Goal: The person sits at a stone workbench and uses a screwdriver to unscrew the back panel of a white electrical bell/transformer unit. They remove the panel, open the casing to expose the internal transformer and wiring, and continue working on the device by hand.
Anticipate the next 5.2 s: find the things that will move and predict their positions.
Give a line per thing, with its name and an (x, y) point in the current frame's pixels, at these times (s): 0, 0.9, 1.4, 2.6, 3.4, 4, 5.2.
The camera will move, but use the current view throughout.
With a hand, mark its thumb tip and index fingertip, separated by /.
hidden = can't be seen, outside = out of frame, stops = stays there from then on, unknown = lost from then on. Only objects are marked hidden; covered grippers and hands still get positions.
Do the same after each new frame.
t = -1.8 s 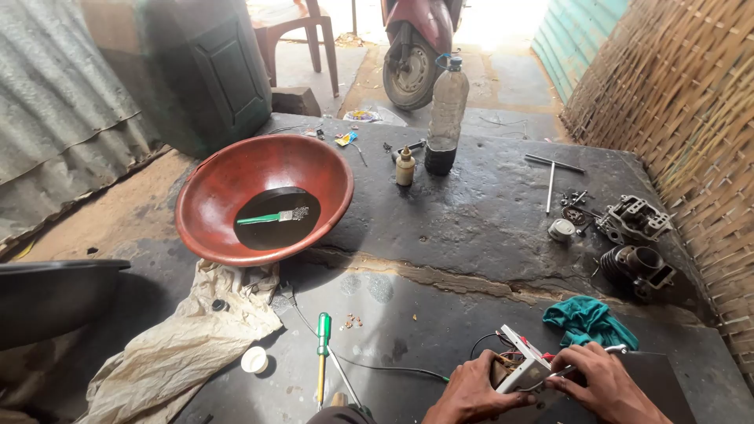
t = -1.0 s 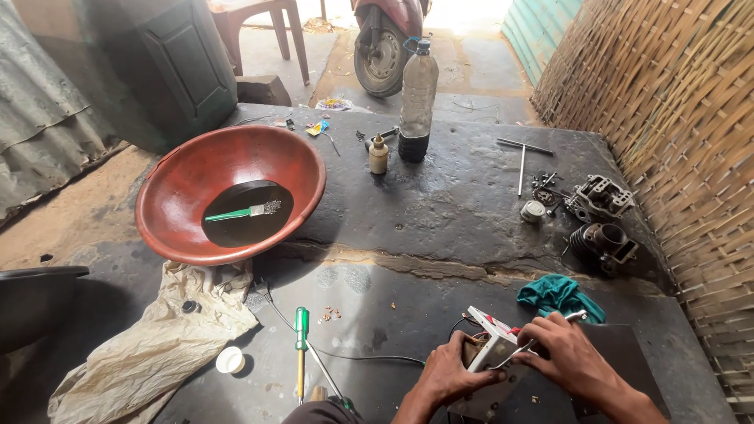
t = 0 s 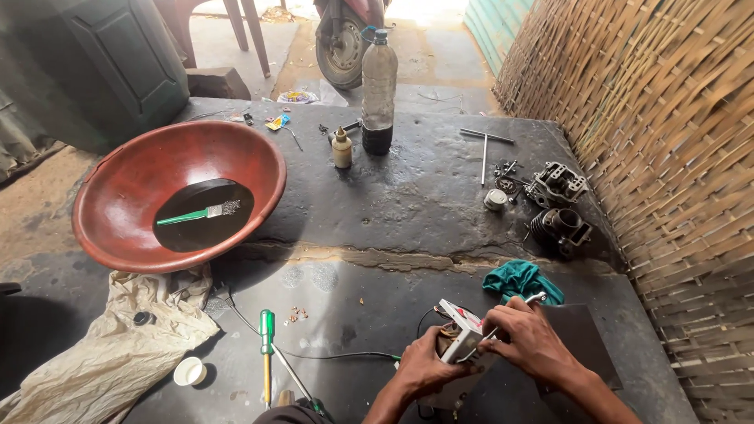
silver ring spanner: (501, 326) (496, 323) (499, 318) (487, 314) (496, 323) (488, 314) (496, 322)
right hand: (479, 348)/(487, 332) (470, 348)/(480, 333) (475, 348)/(479, 327) (465, 344)/(473, 322) (470, 343)/(481, 328) (465, 349)/(471, 325) (472, 351)/(476, 329)

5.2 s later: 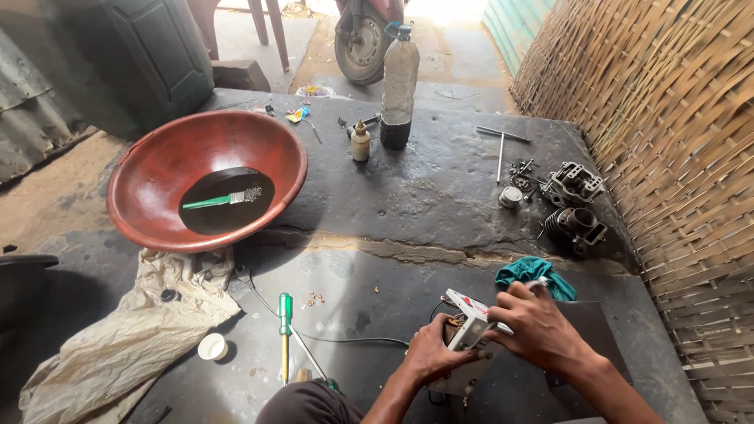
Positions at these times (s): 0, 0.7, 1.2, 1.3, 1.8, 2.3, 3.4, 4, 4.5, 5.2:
silver ring spanner: (509, 312) (503, 307) (508, 309) (509, 310) (515, 320) (522, 318) (497, 298) (505, 302) (508, 306) (514, 306)
right hand: (485, 339)/(489, 319) (481, 334)/(486, 317) (483, 334)/(489, 319) (484, 333)/(489, 321) (491, 338)/(500, 327) (501, 337)/(511, 323) (480, 323)/(488, 312) (487, 335)/(492, 319) stops

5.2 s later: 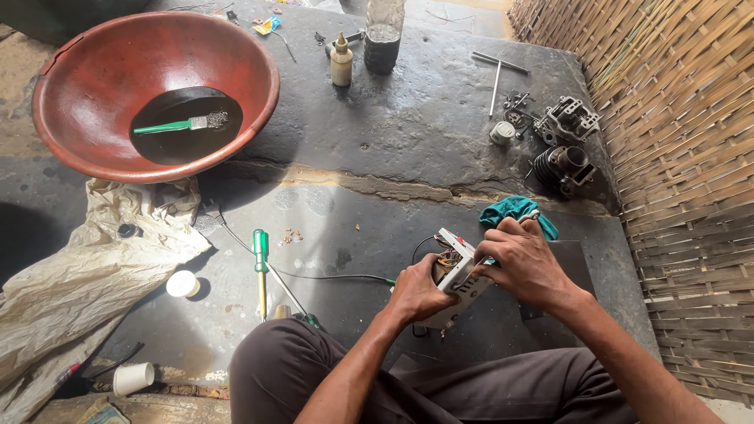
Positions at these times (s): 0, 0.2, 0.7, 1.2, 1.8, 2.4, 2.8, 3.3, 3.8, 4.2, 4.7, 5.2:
white transformer unit: (458, 279) (458, 278) (446, 271) (455, 261) (440, 254) (456, 263) (461, 270) (444, 256) (453, 262) stops
silver ring spanner: (500, 247) (501, 248) (522, 251) (545, 277) (491, 339) (557, 278) (557, 294) (514, 325) (551, 300) (552, 289) (535, 321) (515, 341)
left hand: (457, 301)/(442, 259) (456, 301)/(441, 259) (447, 278)/(427, 252) (456, 268)/(443, 239) (440, 257)/(434, 239) (451, 272)/(447, 247) (458, 280)/(451, 252) (444, 261)/(432, 236) (450, 267)/(442, 241) stops
right hand: (472, 276)/(477, 259) (474, 275)/(479, 259) (502, 264)/(508, 255) (526, 287)/(526, 282) (490, 313)/(482, 335) (528, 293)/(526, 281) (514, 307)/(514, 302) (512, 312)/(495, 325) (513, 298)/(515, 298) (512, 296)/(518, 291) (520, 306)/(511, 316) (510, 316)/(496, 327)

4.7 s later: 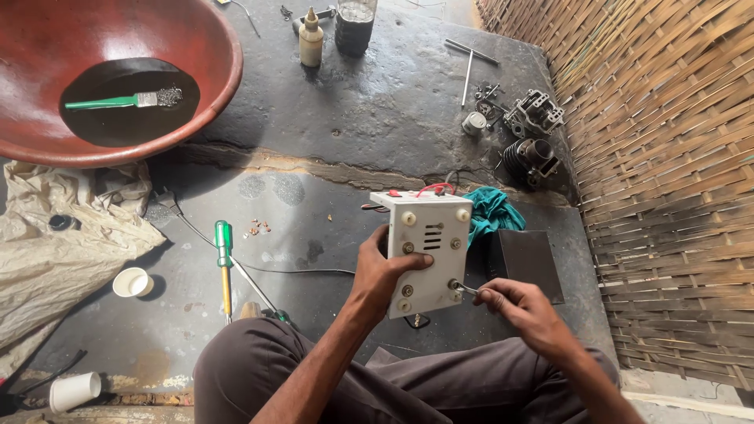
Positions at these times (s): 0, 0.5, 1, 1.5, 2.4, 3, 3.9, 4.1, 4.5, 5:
silver ring spanner: (501, 307) (482, 328) (512, 298) (519, 285) (469, 325) (509, 290) (488, 316) (468, 325) (500, 307) (504, 311)
right hand: (487, 294)/(478, 304) (478, 304)/(463, 315) (495, 289)/(493, 301) (485, 288)/(489, 286) (470, 305)/(455, 318) (482, 284)/(480, 288) (477, 299)/(466, 314) (470, 304)/(455, 317) (485, 293)/(475, 303) (483, 297)/(476, 311)

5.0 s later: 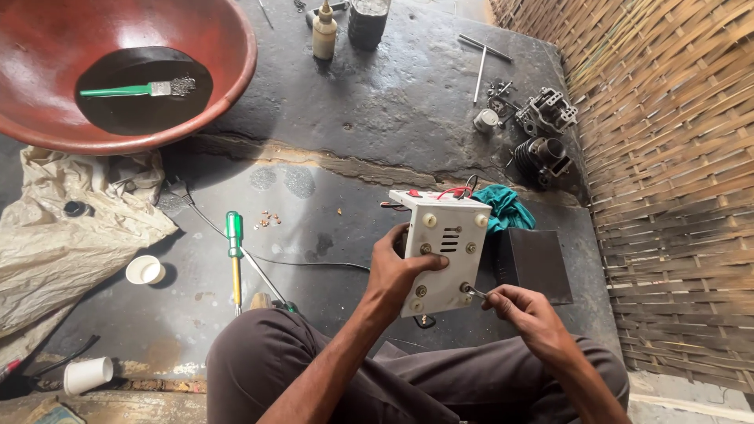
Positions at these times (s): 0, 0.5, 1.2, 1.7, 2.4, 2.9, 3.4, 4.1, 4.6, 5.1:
white transformer unit: (444, 254) (440, 254) (445, 249) (455, 258) (448, 254) (450, 257) (452, 257) (451, 258) (457, 269) (458, 267)
silver ring spanner: (512, 310) (500, 314) (527, 289) (557, 247) (526, 283) (526, 286) (533, 280) (510, 301) (549, 263) (553, 265)
left hand: (440, 263)/(420, 230) (437, 262)/(421, 230) (442, 260)/(426, 221) (449, 275)/(435, 231) (445, 266)/(430, 233) (446, 269)/(428, 232) (446, 270)/(434, 237) (445, 269)/(430, 235) (451, 282)/(439, 244) (451, 281)/(439, 243)
right hand: (492, 295)/(484, 309) (488, 297)/(477, 308) (509, 279)/(501, 284) (519, 263)/(517, 252) (517, 277)/(503, 279) (510, 272)/(501, 284) (517, 269)/(510, 274) (506, 286)/(491, 300) (524, 264)/(524, 263) (525, 270)/(523, 265)

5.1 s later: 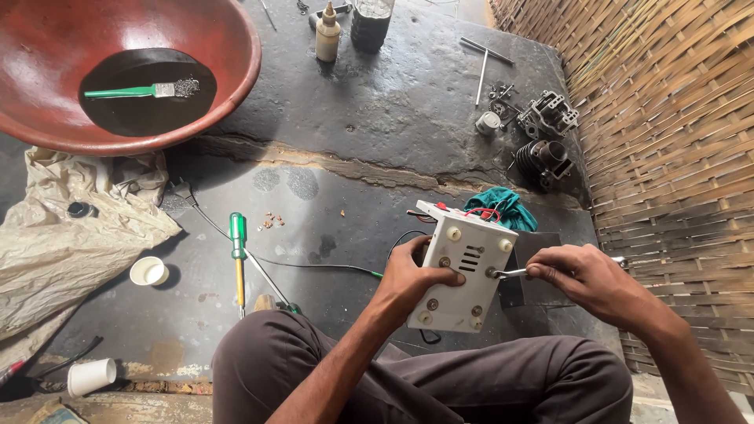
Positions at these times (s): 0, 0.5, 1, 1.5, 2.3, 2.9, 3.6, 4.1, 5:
white transformer unit: (463, 269) (460, 270) (453, 260) (457, 265) (454, 263) (454, 265) (456, 267) (453, 263) (450, 261)
silver ring spanner: (557, 267) (552, 274) (503, 301) (547, 262) (506, 298) (537, 277) (537, 278) (521, 282) (530, 273)
left hand: (456, 282)/(443, 244) (457, 282)/(443, 247) (450, 268)/(428, 233) (453, 275)/(444, 246) (450, 271)/(433, 239) (452, 272)/(440, 245) (452, 279)/(438, 245) (449, 272)/(429, 236) (449, 267)/(429, 235)
right hand: (529, 272)/(527, 267) (527, 275)/(527, 277) (502, 286)/(486, 300) (522, 262)/(521, 257) (499, 286)/(484, 295) (516, 270)/(511, 269) (515, 273)/(508, 274) (504, 272)/(499, 270) (508, 266)/(502, 266)

